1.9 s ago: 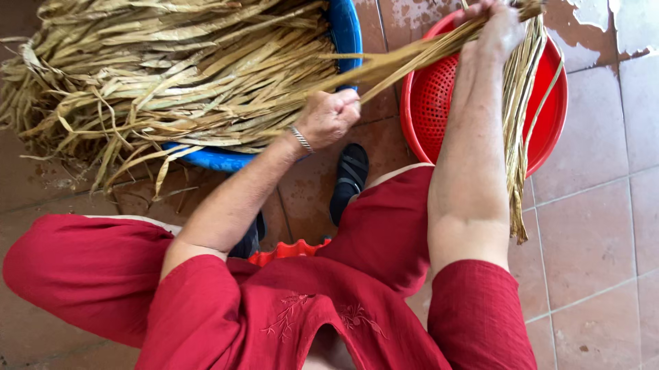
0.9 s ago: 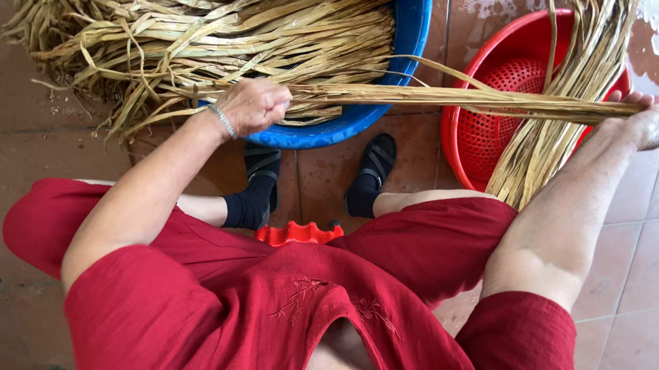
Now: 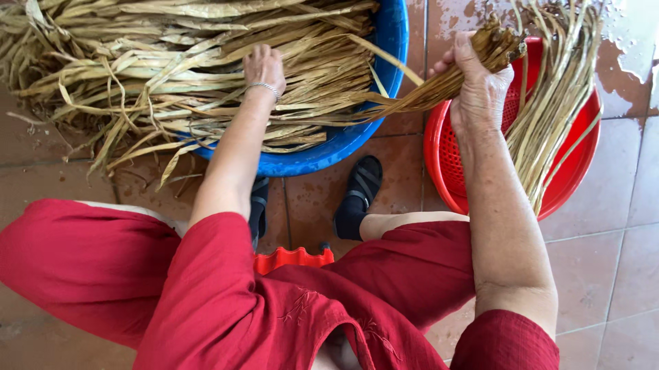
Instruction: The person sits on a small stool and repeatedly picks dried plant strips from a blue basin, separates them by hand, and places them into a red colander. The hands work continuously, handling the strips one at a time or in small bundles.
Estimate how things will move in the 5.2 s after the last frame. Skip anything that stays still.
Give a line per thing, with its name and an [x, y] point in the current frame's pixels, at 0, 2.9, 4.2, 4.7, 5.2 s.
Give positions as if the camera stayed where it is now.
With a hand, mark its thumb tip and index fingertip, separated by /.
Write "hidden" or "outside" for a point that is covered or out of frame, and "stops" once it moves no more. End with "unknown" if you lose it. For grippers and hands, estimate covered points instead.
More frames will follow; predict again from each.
thick bundle of dried plant strips: [432, 92] [455, 93] [439, 112] [432, 105] [419, 77]
single dried plant strip: hidden hidden hidden [286, 44] [363, 27]
left hand: [275, 63]/[272, 47] [299, 129]/[294, 133] [298, 74]/[292, 64] [286, 58]/[282, 48] [337, 48]/[343, 50]
right hand: [464, 37]/[463, 37] [609, 50]/[607, 46] [490, 38]/[484, 39] [472, 27]/[460, 34] outside

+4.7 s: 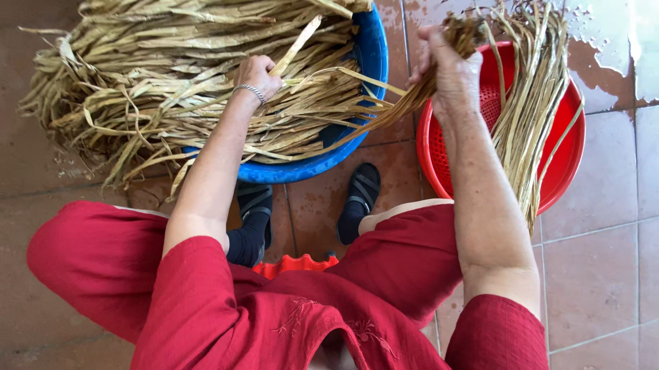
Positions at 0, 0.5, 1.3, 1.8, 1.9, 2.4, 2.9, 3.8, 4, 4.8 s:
thick bundle of dried plant strips: [410, 101] [394, 76] [394, 86] [424, 73] [434, 80] [436, 96] [418, 115] [422, 94] [416, 93] [391, 85]
single dried plant strip: [280, 67] [343, 42] hidden hidden hidden hidden hidden hidden hidden hidden
left hand: [281, 79]/[277, 71] [322, 62]/[327, 63] [403, 33]/[404, 37] [387, 98]/[381, 103] [374, 117]/[369, 123] [306, 139]/[301, 141] [243, 143]/[238, 147] [288, 82]/[284, 77] [297, 75]/[294, 68] [390, 36]/[393, 46]
right hand: [433, 28]/[426, 36] [424, 4]/outside [413, 14]/[412, 16] [511, 5]/[502, 7] [529, 23]/[522, 19] [572, 62]/[566, 58] [621, 102]/[605, 95] [466, 17]/[474, 19] [455, 9]/[456, 19] [403, 25]/[391, 22]

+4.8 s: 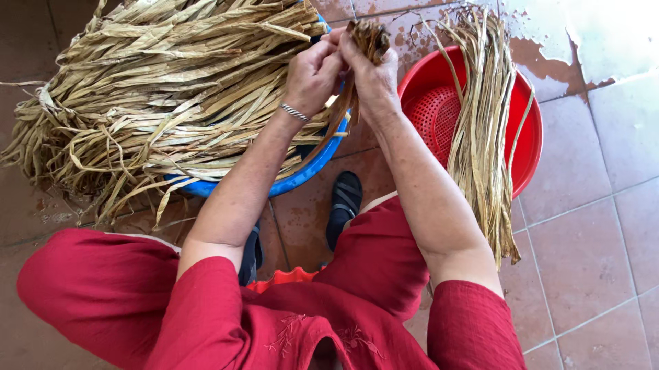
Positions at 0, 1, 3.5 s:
thick bundle of dried plant strips: [348, 92] [390, 91] [273, 102]
left hand: [339, 51]/[345, 59] [295, 145]/[295, 154] [208, 110]/[195, 105]
right hand: [348, 40]/[338, 39] [505, 34]/[495, 35] [328, 71]/[329, 56]

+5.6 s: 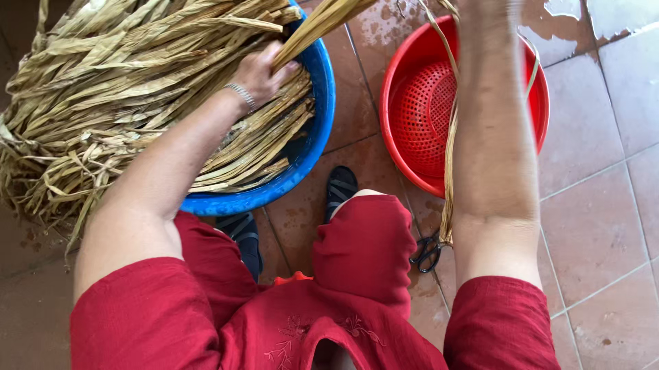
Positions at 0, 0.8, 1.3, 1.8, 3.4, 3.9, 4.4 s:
thick bundle of dried plant strips: [309, 31] [571, 163] [484, 201] [469, 195] [508, 115] stops
thin bunch of dried plant strips: hidden hidden hidden hidden hidden [332, 105] [288, 77]
left hand: [295, 66]/[285, 55] [356, 45]/[362, 24] [308, 119]/[313, 101] [256, 127]/[258, 112] [312, 141]/[306, 132] [327, 113]/[330, 111] [282, 80]/[287, 72]

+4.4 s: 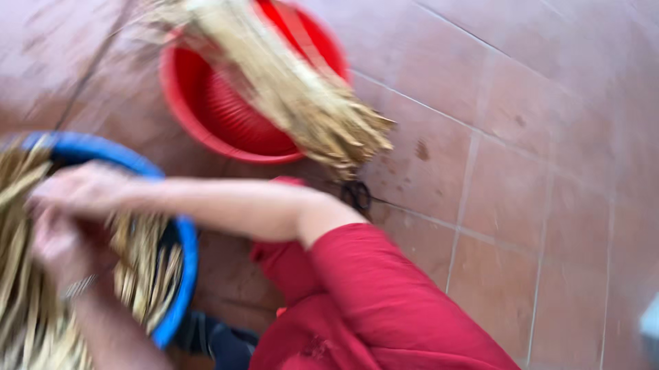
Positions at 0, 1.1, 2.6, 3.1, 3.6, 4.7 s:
thin bunch of dried plant strips: [46, 211] [99, 183] [182, 184] hidden hidden [163, 178]
left hand: [59, 215]/[61, 204] [110, 219]/[124, 224] [126, 335]/[123, 335] [178, 236]/[171, 236] [122, 217]/[128, 218] [116, 232]/[108, 232]
right hand: outside [47, 102]/[43, 97] unknown

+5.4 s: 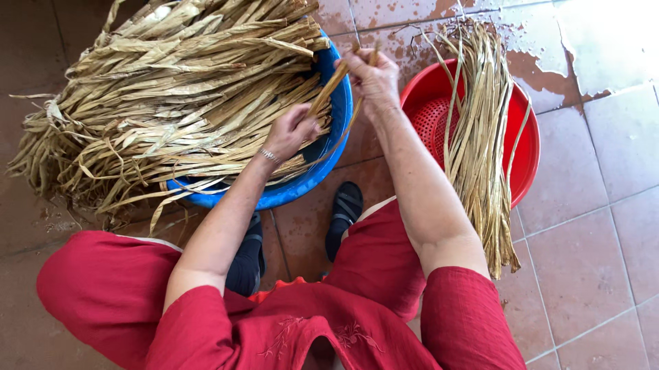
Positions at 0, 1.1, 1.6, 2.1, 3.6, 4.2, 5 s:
thin bunch of dried plant strips: [338, 103] [368, 89] [367, 116] [363, 121] [364, 149] [342, 121] [325, 117]
single dried plant strip: hidden hidden hidden hidden [285, 121] [318, 120] [308, 74]
left hand: [314, 116]/[316, 108] [355, 98]/[353, 104] [309, 154]/[308, 159] [255, 168]/[254, 170] [280, 128]/[281, 131] [297, 157]/[301, 146] [304, 74]/[312, 70]
right hand: [345, 51]/[347, 54] [410, 22]/[405, 34] unknown

